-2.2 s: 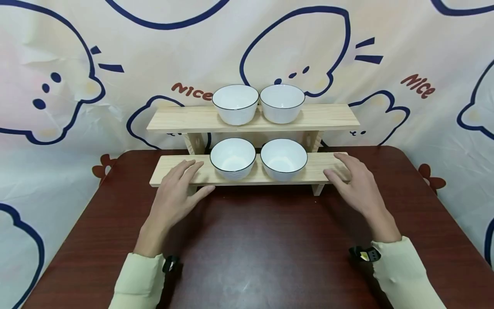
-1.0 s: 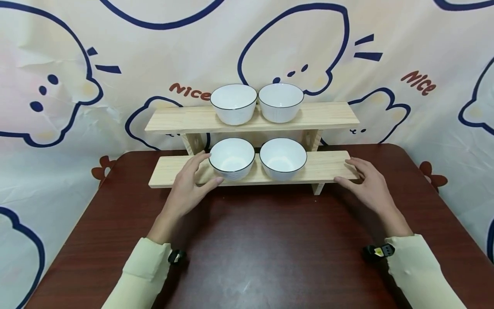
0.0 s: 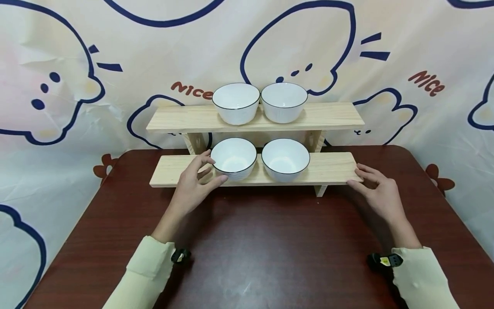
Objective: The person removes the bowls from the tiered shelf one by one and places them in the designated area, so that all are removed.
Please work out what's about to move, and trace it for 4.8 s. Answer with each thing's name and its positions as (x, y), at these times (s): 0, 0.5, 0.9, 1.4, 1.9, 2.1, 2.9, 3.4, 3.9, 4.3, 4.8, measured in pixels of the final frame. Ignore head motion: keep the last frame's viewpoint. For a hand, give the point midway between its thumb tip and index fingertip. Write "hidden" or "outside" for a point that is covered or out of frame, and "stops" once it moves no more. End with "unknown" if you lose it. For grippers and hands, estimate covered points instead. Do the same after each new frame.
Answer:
white bowl with black rim: (234, 159) (234, 159) (234, 159) (234, 159) (232, 160) (231, 163) (244, 184) (268, 197) (282, 202) (289, 199) (298, 198)
left hand: (215, 171) (216, 171) (218, 171) (219, 172) (217, 174) (215, 177) (223, 202) (242, 212) (256, 215) (264, 212) (273, 209)

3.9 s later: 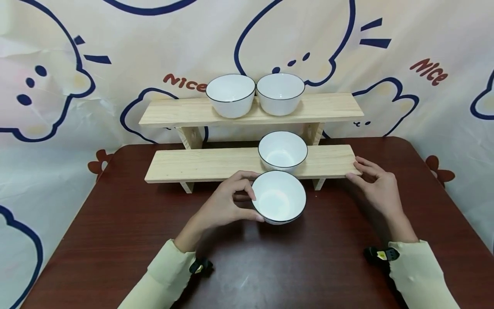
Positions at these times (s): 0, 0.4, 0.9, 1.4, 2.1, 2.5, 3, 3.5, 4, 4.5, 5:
white bowl with black rim: (279, 197) (286, 195) (295, 193) (309, 198) (318, 205) (323, 207) (327, 210) stops
left hand: (252, 211) (260, 208) (269, 205) (283, 210) (293, 217) (299, 219) (302, 222) (306, 224) (306, 221) (295, 204) (279, 187)

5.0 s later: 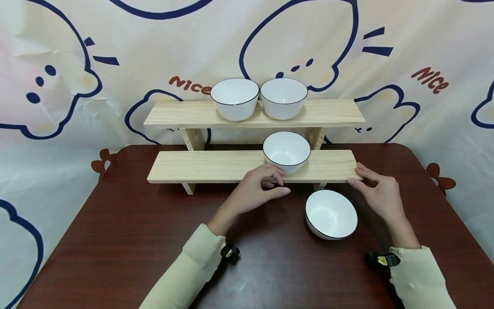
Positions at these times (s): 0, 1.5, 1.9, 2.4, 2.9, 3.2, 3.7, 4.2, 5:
white bowl with black rim: (286, 152) (286, 153) (286, 153) (286, 155) (285, 158) (282, 161) (280, 166) (278, 171) (279, 182)
left hand: (280, 189) (271, 164) (272, 165) (270, 168) (267, 171) (264, 174) (260, 178) (258, 185) (256, 197)

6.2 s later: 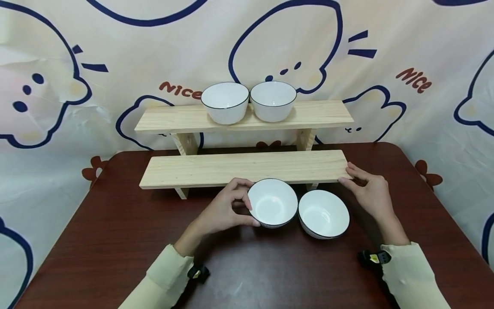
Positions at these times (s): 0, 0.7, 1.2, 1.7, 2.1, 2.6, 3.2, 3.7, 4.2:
white bowl with black rim: (272, 203) (274, 211) stops
left hand: (248, 217) (249, 225) (249, 226) (248, 228) (249, 228) (247, 219) (230, 178) (216, 156) (208, 139)

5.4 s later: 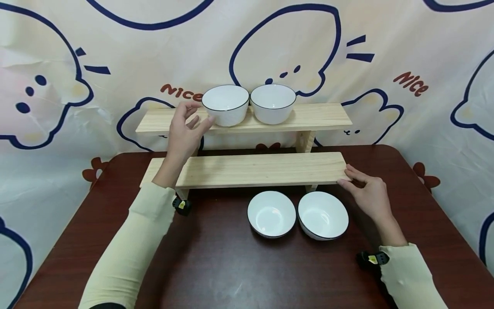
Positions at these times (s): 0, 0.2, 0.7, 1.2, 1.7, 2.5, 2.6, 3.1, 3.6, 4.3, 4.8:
white bowl with black rim: (225, 105) (225, 105) (225, 105) (226, 105) (226, 105) (223, 108) (223, 107) (221, 112) (219, 119) (218, 139) (220, 154)
left hand: (203, 111) (205, 110) (211, 109) (213, 110) (214, 110) (211, 114) (211, 114) (208, 120) (204, 129) (200, 152) (201, 167)

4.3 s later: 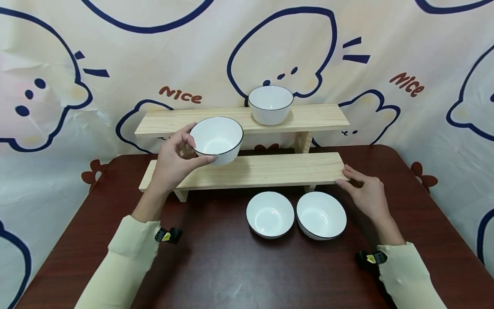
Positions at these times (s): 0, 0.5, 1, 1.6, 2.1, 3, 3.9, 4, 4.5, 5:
white bowl with black rim: (216, 140) (219, 155) (219, 169) (220, 180) (222, 189) (220, 202) (221, 209) (221, 210) stops
left hand: (199, 153) (200, 168) (200, 182) (200, 195) (200, 204) (196, 217) (198, 224) (199, 225) (199, 228) (199, 230)

